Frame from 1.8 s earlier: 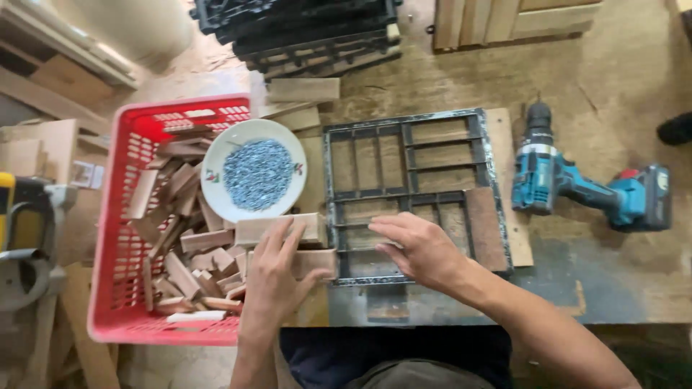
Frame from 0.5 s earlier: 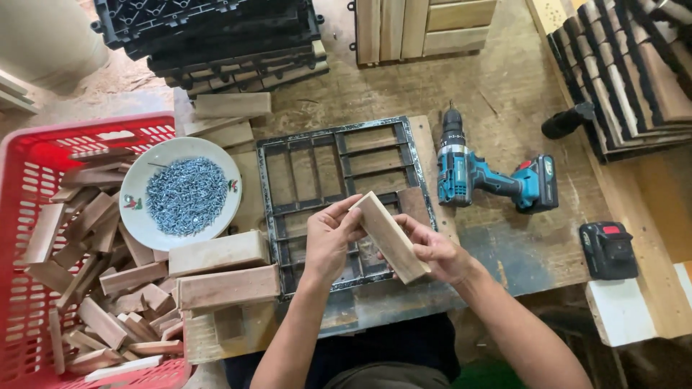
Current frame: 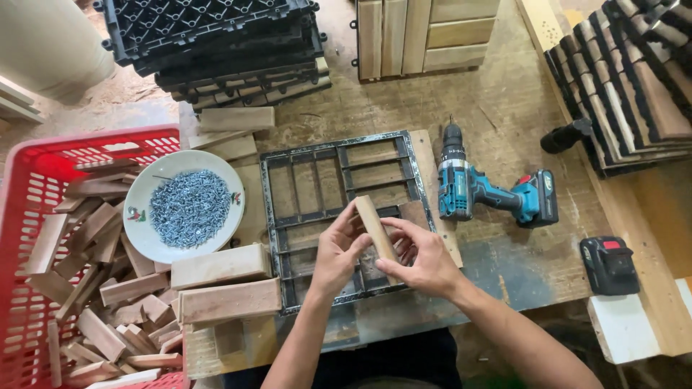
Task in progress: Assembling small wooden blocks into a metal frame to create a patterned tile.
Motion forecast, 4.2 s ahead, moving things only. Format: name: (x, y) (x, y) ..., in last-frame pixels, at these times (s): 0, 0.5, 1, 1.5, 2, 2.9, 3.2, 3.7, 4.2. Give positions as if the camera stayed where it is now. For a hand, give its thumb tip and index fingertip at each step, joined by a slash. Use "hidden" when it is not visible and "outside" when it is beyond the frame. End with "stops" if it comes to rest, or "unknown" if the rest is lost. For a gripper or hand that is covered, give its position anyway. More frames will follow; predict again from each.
pale wooden block: (377, 230) (363, 233) (370, 149) (368, 149) (371, 147) (370, 149) stops
left hand: (373, 234)/(360, 195) (353, 198)/(378, 214) (349, 187)/(329, 161) (351, 175)/(335, 150) (354, 169)/(334, 152) (343, 174)/(336, 153) stops
right hand: (375, 268)/(379, 219) (384, 229)/(367, 215) (382, 166)/(364, 138) (387, 173)/(375, 134) (422, 142)/(401, 125) (402, 148)/(403, 141) (398, 150)/(399, 143) (396, 147)/(397, 124) (355, 166)/(345, 153)

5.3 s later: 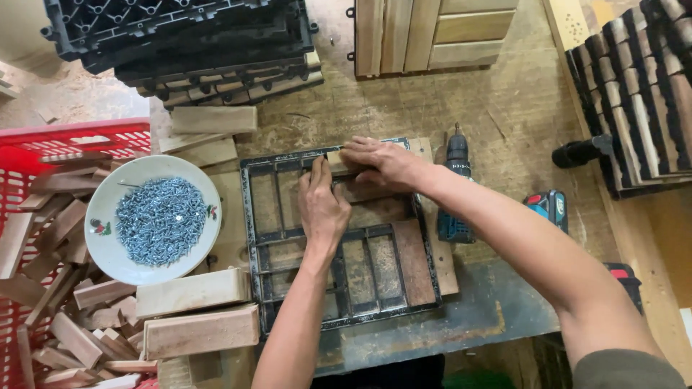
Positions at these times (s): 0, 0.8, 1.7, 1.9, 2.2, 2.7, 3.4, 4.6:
pale wooden block: (364, 159) (362, 158) (364, 268) (362, 267) (366, 262) (368, 262) (367, 263) (307, 271)
left hand: (337, 189)/(326, 161) (350, 175)/(337, 147) (342, 256)/(348, 225) (344, 263)/(345, 226) (349, 259)/(349, 225) (364, 251)/(359, 227) (362, 244)/(359, 225) (264, 356)/(230, 294)
right hand: (358, 179)/(339, 152) (395, 177)/(396, 155) (351, 310)/(374, 270) (345, 312)/(371, 275) (363, 315)/(375, 274) (371, 309)/(374, 273) (365, 314)/(364, 292) (336, 295)/(315, 286)

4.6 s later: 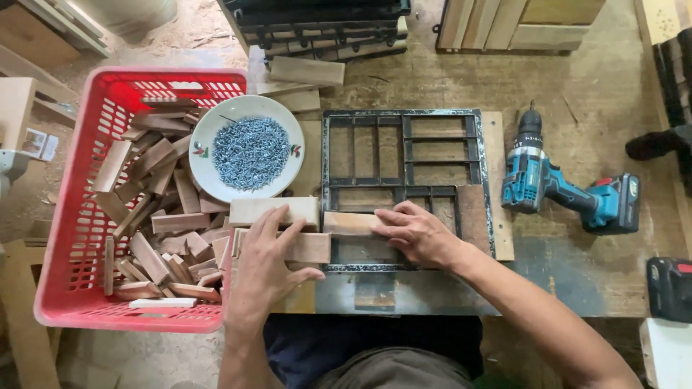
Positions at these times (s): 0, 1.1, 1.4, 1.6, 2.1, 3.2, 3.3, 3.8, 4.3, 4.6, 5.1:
reddish-brown wooden block: (283, 246) (283, 242) (357, 220) (394, 209) (435, 240) (449, 185) (447, 167) (430, 127) stops
left hand: (325, 278)/(303, 218) (315, 259)/(297, 220) (343, 202)/(352, 176) (394, 196)/(372, 156) (395, 198)/(406, 191) (417, 176)/(411, 147) (399, 152)/(394, 127) (403, 145)/(396, 120) stops
right hand: (389, 244)/(373, 230) (356, 229)/(336, 195) (375, 240)/(367, 202) (386, 244)/(396, 195) (454, 241)/(421, 242) (463, 200)/(441, 177) (460, 187)/(447, 156) (442, 142)/(434, 120) (394, 86)/(396, 91) (433, 135)/(433, 122) (449, 143)/(447, 121)

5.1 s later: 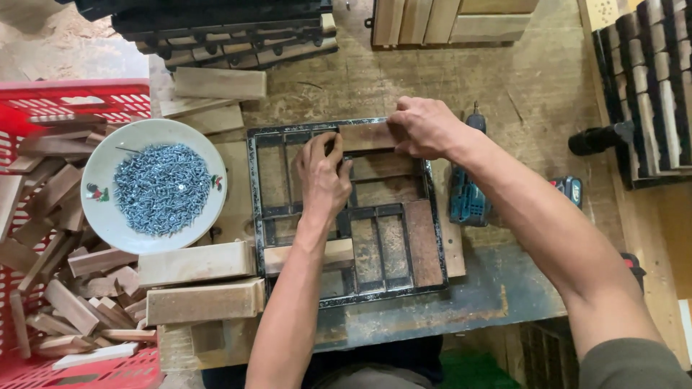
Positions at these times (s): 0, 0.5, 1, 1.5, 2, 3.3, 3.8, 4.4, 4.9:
reddish-brown wooden block: (376, 136) (374, 137) (381, 134) (380, 133) (381, 134) (378, 133) (379, 135) (389, 148) (383, 162)
left hand: (349, 161)/(340, 138) (350, 162)/(340, 141) (347, 158)/(338, 138) (352, 159)/(337, 135) (361, 155)/(349, 126) (336, 132)/(338, 117) (344, 137)/(337, 120) (345, 150)/(340, 123) (344, 171)/(349, 132)
right hand: (400, 152)/(396, 128) (398, 148)/(393, 130) (425, 138)/(418, 116) (419, 141)/(420, 124) (421, 153)/(417, 127) (416, 147)/(412, 118) (385, 154)/(382, 118) (382, 175)/(371, 147) (373, 179)/(361, 148)

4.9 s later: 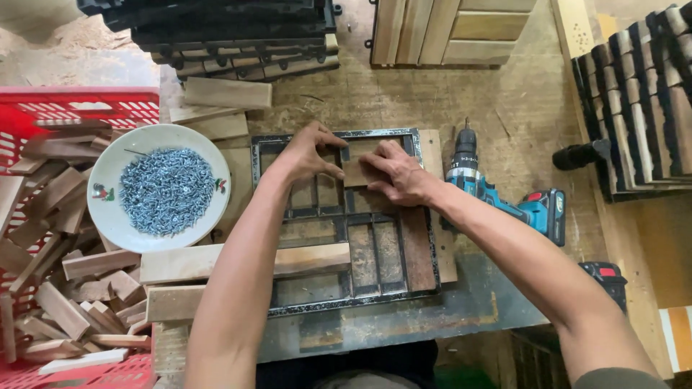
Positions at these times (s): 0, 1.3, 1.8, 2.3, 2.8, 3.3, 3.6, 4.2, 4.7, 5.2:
reddish-brown wooden block: (379, 171) (381, 168) (380, 169) (380, 194) (380, 193) (387, 192) (366, 266) (366, 268) (363, 250) (364, 252)
left hand: (343, 179)/(348, 142) (348, 185)/(342, 160) (350, 190)/(344, 169) (346, 213)/(338, 193) (349, 211)/(343, 190) (350, 201)/(348, 178) (355, 227)/(363, 221) (349, 233)/(353, 230) (350, 214)/(357, 211) (348, 214)/(355, 219)
right hand: (370, 187)/(359, 157) (414, 180)/(409, 159) (415, 182)/(411, 162) (413, 205)/(411, 185) (405, 207)/(403, 180) (407, 206)/(408, 178) (342, 291)/(364, 256) (358, 297)/(375, 262) (353, 277)/(367, 253) (366, 293)/(367, 263)

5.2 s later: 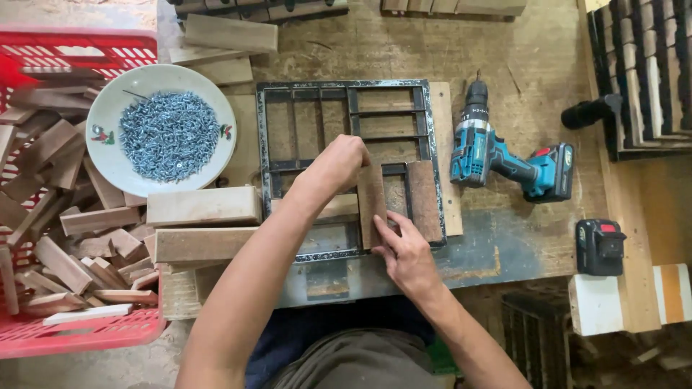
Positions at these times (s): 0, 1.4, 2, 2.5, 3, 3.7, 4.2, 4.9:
reddish-brown wooden block: (372, 205) (370, 207) (316, 184) (311, 186) (311, 186) (316, 186) (314, 187) (312, 181)
tan wooden block: (209, 244) (209, 244) (209, 244) (209, 244) (209, 244) (209, 244) (215, 252) (357, 140)
left hand: (354, 171)/(361, 175) (391, 191)/(377, 182) (210, 231)/(171, 193) (210, 225)/(179, 188) (209, 225)/(180, 191) (207, 226)/(183, 189) (197, 236)/(179, 191) (285, 150)/(254, 123)
right hand: (373, 245)/(375, 216) (367, 243)/(374, 221) (355, 192)/(332, 190) (327, 192)/(311, 154) (367, 127)/(357, 87) (358, 178)/(357, 174) (302, 156)/(306, 109) (390, 136)/(363, 127)

